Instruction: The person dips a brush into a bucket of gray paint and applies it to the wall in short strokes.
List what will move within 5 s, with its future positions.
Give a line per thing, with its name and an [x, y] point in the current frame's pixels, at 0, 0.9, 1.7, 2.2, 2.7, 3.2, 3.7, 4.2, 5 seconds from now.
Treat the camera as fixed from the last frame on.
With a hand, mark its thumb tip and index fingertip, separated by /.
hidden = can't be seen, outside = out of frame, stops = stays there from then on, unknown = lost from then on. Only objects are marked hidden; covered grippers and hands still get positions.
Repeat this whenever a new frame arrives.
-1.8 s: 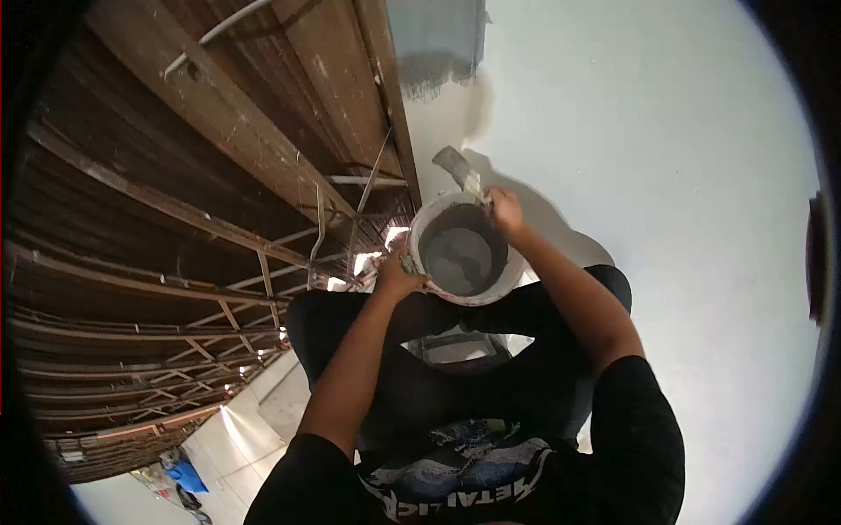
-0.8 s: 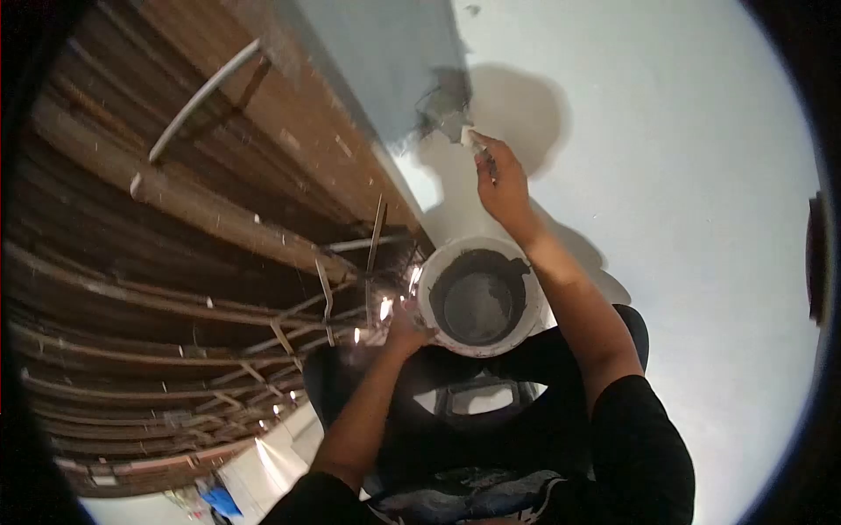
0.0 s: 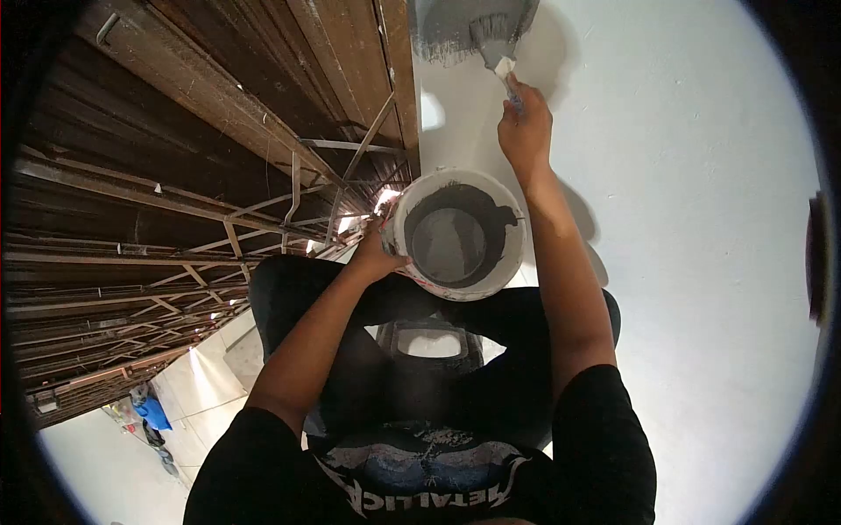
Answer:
paint brush: [502, 62] [490, 60] [520, 54] [513, 61] [498, 85] [515, 53] [504, 78] [539, 22] [541, 31]
left hand: [410, 263]/[382, 215] [413, 261]/[390, 226] [402, 257]/[388, 231] [410, 261]/[395, 231] [405, 265]/[391, 234] [407, 263]/[393, 232] [408, 265]/[394, 239] [407, 268]/[394, 238] [414, 277]/[402, 246]
right hand: [515, 104]/[512, 79] [506, 94]/[507, 78] [522, 88]/[513, 87] [512, 100]/[509, 92] [493, 118]/[484, 117] [511, 90]/[514, 75] [503, 113]/[506, 106] [548, 78]/[548, 40] [563, 85]/[562, 48]

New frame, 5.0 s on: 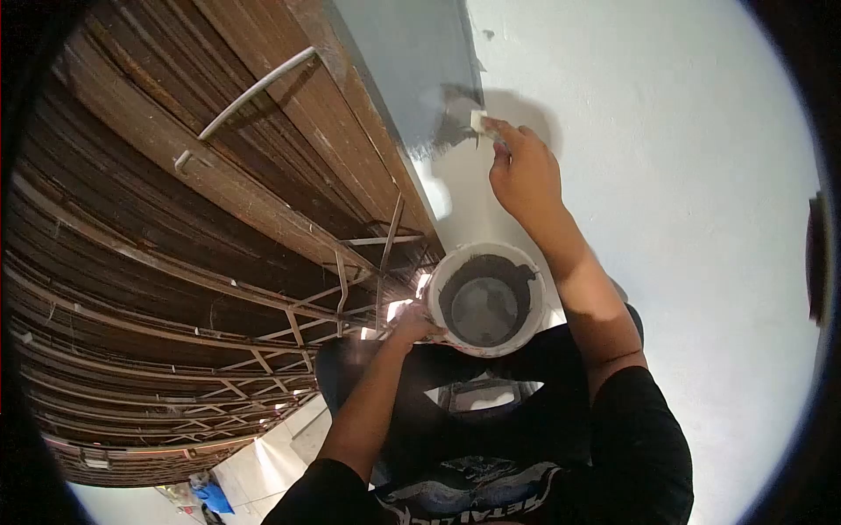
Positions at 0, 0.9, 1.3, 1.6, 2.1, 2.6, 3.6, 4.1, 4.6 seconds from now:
paint brush: [474, 119] [467, 115] [480, 178] [429, 157] [462, 195] [421, 158] [418, 137] [437, 184] [472, 174]
left hand: [450, 335]/[437, 314] [442, 351]/[428, 308] [440, 337]/[426, 311] [449, 335]/[435, 314] [454, 331]/[440, 313] [451, 327]/[437, 314] [452, 332]/[436, 320] [457, 331]/[442, 316] [460, 331]/[438, 309]
right hand: [502, 152]/[493, 125] [487, 150]/[480, 126] [496, 204]/[492, 184] [454, 190]/[441, 168] [479, 208]/[480, 201] [440, 186]/[439, 181] [446, 175]/[443, 163] [455, 210]/[454, 203] [491, 198]/[489, 197]

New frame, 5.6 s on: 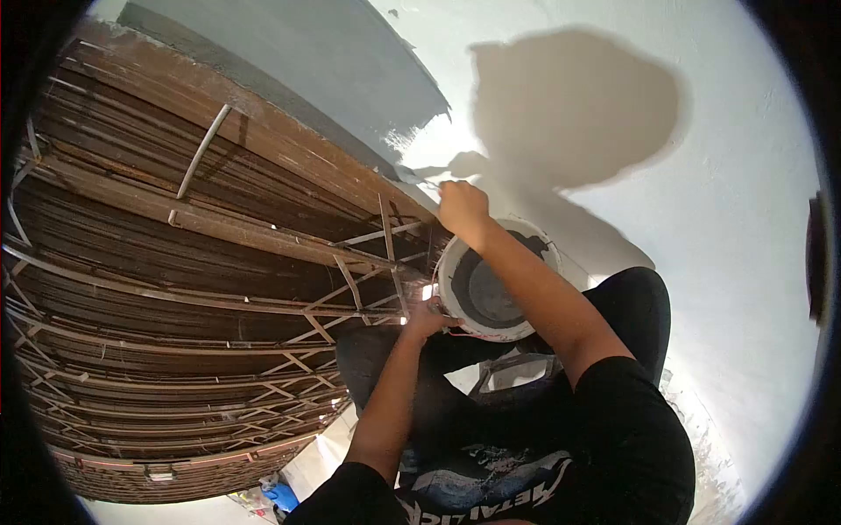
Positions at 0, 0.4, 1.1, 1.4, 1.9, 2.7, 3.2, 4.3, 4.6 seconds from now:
white paint bucket: [494, 282] [493, 286] [492, 287] [493, 285] [489, 285] [497, 282] [480, 292] [488, 284] [490, 283]
paint brush: [424, 185] [406, 127] [353, 135] [345, 128] [335, 125] [455, 206] [514, 277] [476, 295] [497, 305]
right hand: [444, 205]/[446, 196] [432, 146]/[435, 148] [380, 154]/[386, 147] [373, 132]/[378, 129] [368, 146]/[350, 123] [478, 203]/[480, 197] [518, 268]/[524, 258] [495, 292]/[488, 290] [510, 292]/[504, 293]

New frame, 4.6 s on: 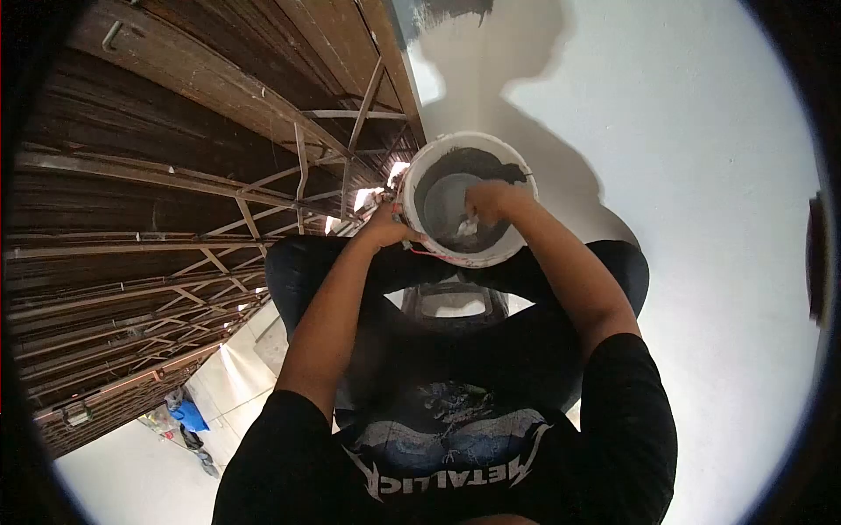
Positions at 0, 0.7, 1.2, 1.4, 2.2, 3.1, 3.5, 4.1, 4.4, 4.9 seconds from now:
paint brush: [468, 226] [487, 223] [484, 147] [468, 90] outside outside outside [437, 68] [466, 30] [446, 58]
right hand: [487, 215]/[478, 215] [486, 208]/[488, 202] [505, 138]/[496, 140] [501, 117]/[486, 111] outside outside outside [456, 89]/[454, 80] [475, 60]/[476, 52] [460, 76]/[461, 70]

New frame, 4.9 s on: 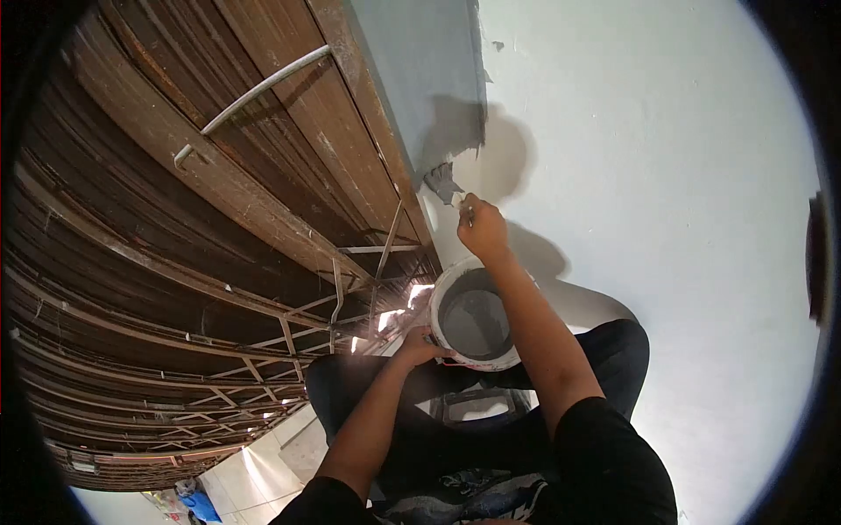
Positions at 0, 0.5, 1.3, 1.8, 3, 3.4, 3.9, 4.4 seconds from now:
paint brush: [455, 197] [436, 163] [458, 154] [459, 184] [446, 175] [461, 174] [452, 178] [441, 159]
left hand: [456, 353]/[444, 334] [454, 355]/[445, 336] [450, 357]/[441, 334] [450, 359]/[443, 333] [447, 355]/[440, 333] [452, 355]/[440, 335] [454, 352]/[437, 325] [451, 356]/[429, 319]
right hand: [467, 212]/[467, 206] [445, 183]/[445, 186] [466, 175]/[476, 175] [472, 195]/[482, 199] [457, 177]/[465, 199] [471, 179]/[473, 192] [469, 182]/[469, 197] [448, 165]/[460, 173]

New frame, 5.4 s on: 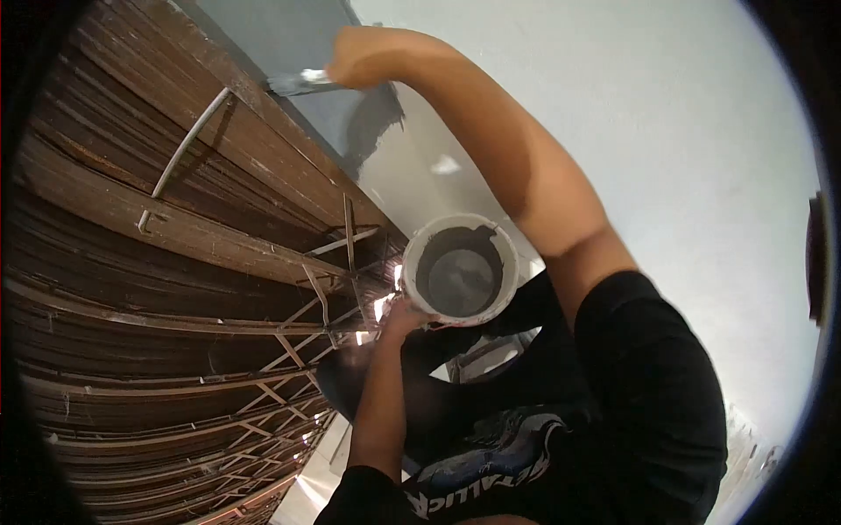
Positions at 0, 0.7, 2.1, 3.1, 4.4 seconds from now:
paint brush: [310, 80] [337, 136] [476, 262] [480, 249] [470, 262]
right hand: [344, 78]/[359, 82] [364, 148]/[352, 138] [485, 253]/[484, 251] [504, 237]/[505, 242] [478, 260]/[480, 256]

